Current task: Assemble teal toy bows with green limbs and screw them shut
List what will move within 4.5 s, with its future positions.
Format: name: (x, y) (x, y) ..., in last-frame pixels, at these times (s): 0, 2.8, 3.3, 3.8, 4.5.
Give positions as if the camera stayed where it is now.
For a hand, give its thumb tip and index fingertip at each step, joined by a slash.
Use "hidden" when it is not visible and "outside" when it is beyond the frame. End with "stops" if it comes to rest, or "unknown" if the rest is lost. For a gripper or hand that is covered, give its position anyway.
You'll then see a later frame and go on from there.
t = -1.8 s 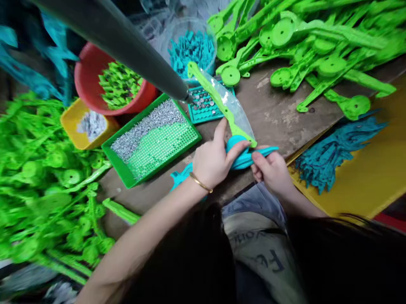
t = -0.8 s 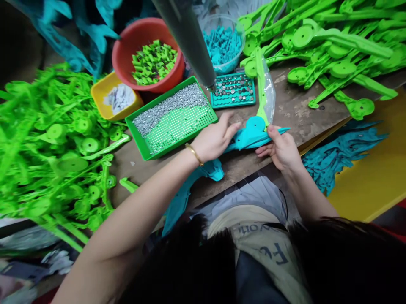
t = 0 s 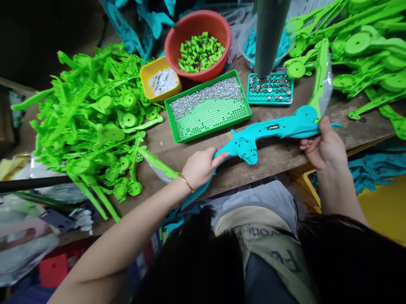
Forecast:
teal toy bow with green limbs: (244, 145) (237, 158) stops
left hand: (225, 154)/(214, 163) (209, 167)/(202, 168) (207, 165)/(201, 168) (209, 165)/(203, 166) (209, 165)/(204, 163)

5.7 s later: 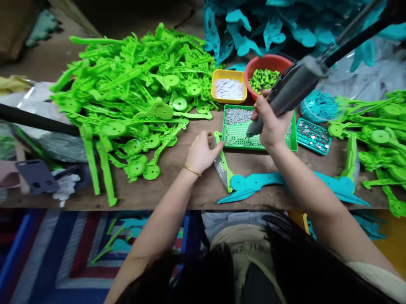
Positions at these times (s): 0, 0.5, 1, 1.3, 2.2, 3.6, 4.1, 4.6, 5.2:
teal toy bow with green limbs: (279, 180) (266, 179) (265, 181) (267, 181) (269, 181) (255, 173) (258, 171) (278, 172) (288, 167)
gray electric screwdriver: (289, 93) (256, 99) (250, 103) (254, 105) (263, 99) (245, 98) (242, 96) (227, 125) (253, 100)
left hand: (222, 143)/(212, 136) (218, 148)/(215, 127) (217, 149)/(215, 135) (213, 149)/(210, 135) (210, 144)/(204, 140) (213, 147)/(208, 138) (228, 162)/(214, 149) (228, 161)/(217, 152) (234, 167)/(221, 154)
right hand: (260, 95)/(254, 91) (237, 105)/(239, 106) (233, 109)/(237, 111) (233, 110)/(238, 111) (239, 103)/(246, 97) (232, 103)/(237, 102) (229, 110)/(236, 101) (210, 141)/(213, 129) (237, 107)/(243, 91)

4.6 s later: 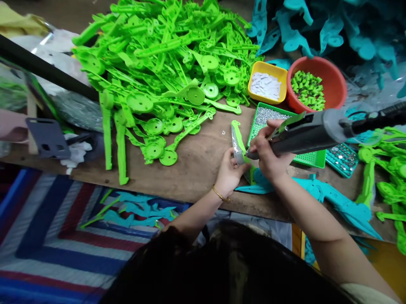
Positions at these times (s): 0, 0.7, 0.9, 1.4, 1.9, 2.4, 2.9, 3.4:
teal toy bow with green limbs: (311, 188) (322, 185) (322, 185) (330, 192) (329, 193) (289, 179) (291, 181) (315, 196)
gray electric screwdriver: (304, 135) (318, 109) (319, 110) (348, 166) (351, 153) (336, 117) (344, 122) hidden
left hand: (254, 164)/(241, 151) (260, 172)/(244, 154) (260, 171)/(243, 156) (261, 172)/(243, 155) (261, 172)/(244, 156) (253, 168)/(245, 157) stops
right hand: (253, 142)/(255, 128) (284, 110)/(294, 95) (288, 104)/(298, 93) (289, 169)/(306, 149) (299, 149)/(306, 136) (299, 114)/(297, 108) (307, 115)/(316, 110) unknown

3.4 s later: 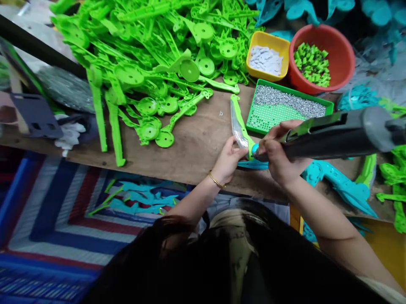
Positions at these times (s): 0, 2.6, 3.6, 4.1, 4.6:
teal toy bow with green limbs: (314, 172) (296, 172) (299, 170) (274, 160) (297, 166)
gray electric screwdriver: hidden (354, 102) (363, 93) (361, 148) outside
left hand: (253, 148)/(246, 138) (239, 159)/(229, 141) (269, 168)/(264, 149) stops

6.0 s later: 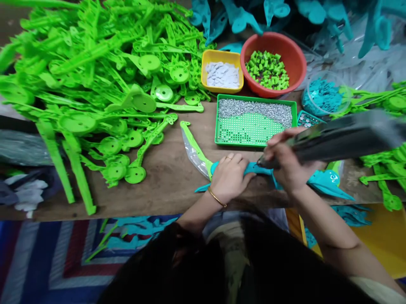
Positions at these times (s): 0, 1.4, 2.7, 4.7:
teal toy bow with green limbs: (271, 172) (278, 171) (267, 165) (265, 164)
gray electric screwdriver: hidden (350, 143) (395, 174) (356, 153)
left hand: (254, 172)/(247, 166) (254, 171)/(248, 164) (270, 181)/(265, 150) (273, 169)/(267, 156)

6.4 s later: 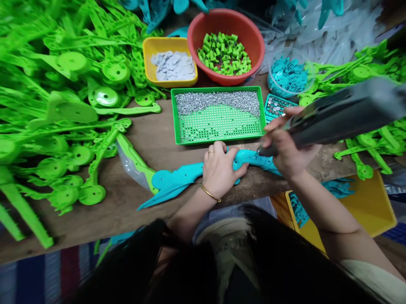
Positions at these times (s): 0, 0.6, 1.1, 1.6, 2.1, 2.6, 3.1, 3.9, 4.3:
teal toy bow with green limbs: (236, 162) (224, 163) (221, 160) (225, 161) (223, 161) (233, 162) (227, 161) stops
gray electric screwdriver: hidden (308, 76) (375, 111) (356, 136) (350, 126) (390, 78) (299, 79) (347, 134) (338, 131)
left hand: (246, 163)/(239, 149) (259, 165)/(258, 149) (263, 169)/(258, 146) (270, 169)/(260, 147) (256, 160)/(254, 151) (237, 126)/(238, 123) (281, 173)/(279, 180) (277, 165)/(277, 173) (280, 162)/(278, 174)

